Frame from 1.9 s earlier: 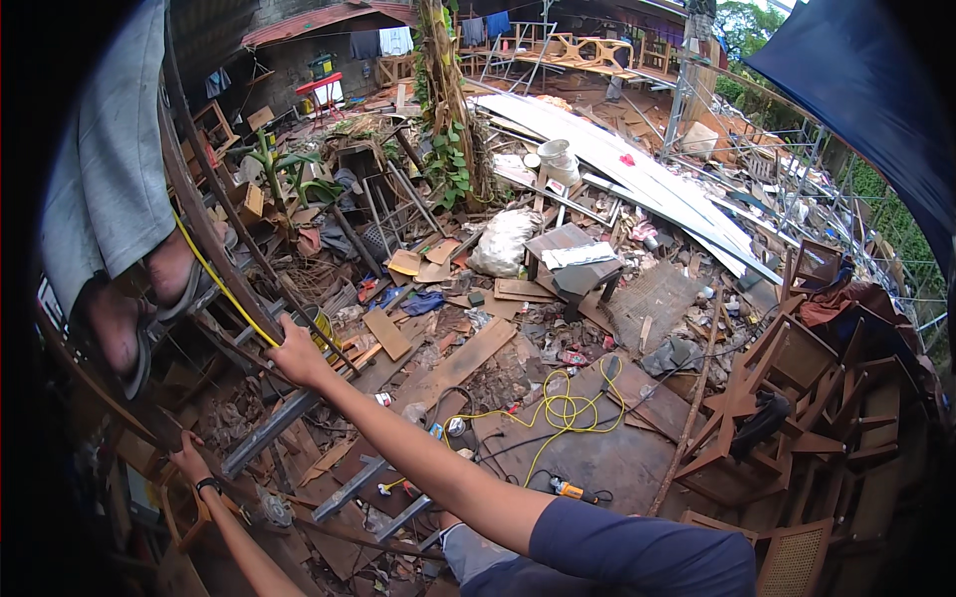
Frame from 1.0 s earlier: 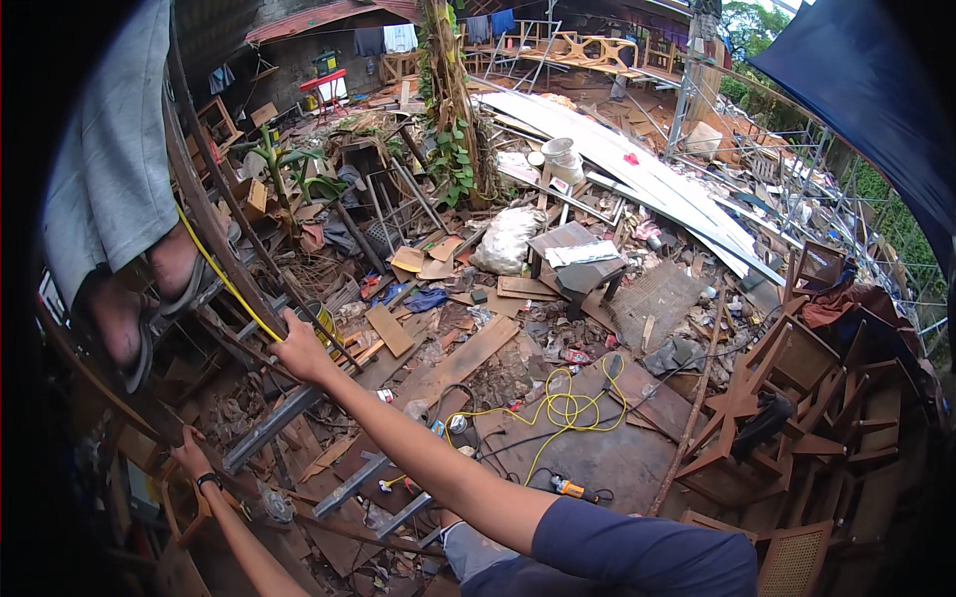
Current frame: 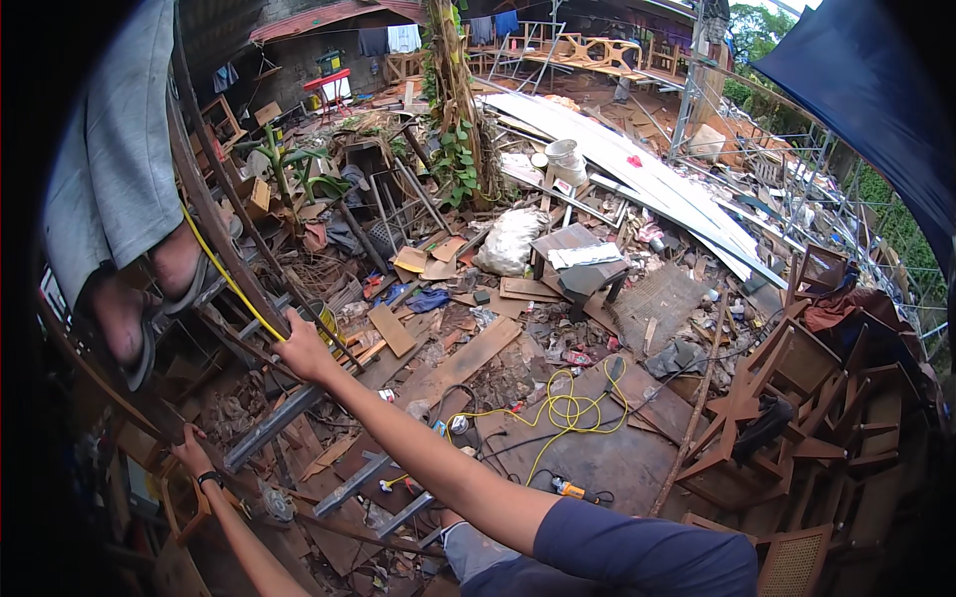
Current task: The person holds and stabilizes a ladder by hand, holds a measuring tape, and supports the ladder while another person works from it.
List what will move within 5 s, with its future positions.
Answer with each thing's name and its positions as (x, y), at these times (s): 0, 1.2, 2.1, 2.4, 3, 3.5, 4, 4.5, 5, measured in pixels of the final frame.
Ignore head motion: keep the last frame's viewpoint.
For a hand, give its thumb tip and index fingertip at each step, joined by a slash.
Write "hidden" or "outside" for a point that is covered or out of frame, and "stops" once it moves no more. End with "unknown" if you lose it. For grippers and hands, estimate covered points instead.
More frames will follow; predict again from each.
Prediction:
right hand: (276, 347)/(286, 317) (277, 346)/(287, 319) (278, 348)/(285, 321) (277, 346)/(288, 316) (275, 349)/(284, 321) (281, 345)/(286, 321) (283, 346)/(281, 340) (276, 347)/(286, 316) (277, 347)/(286, 317)

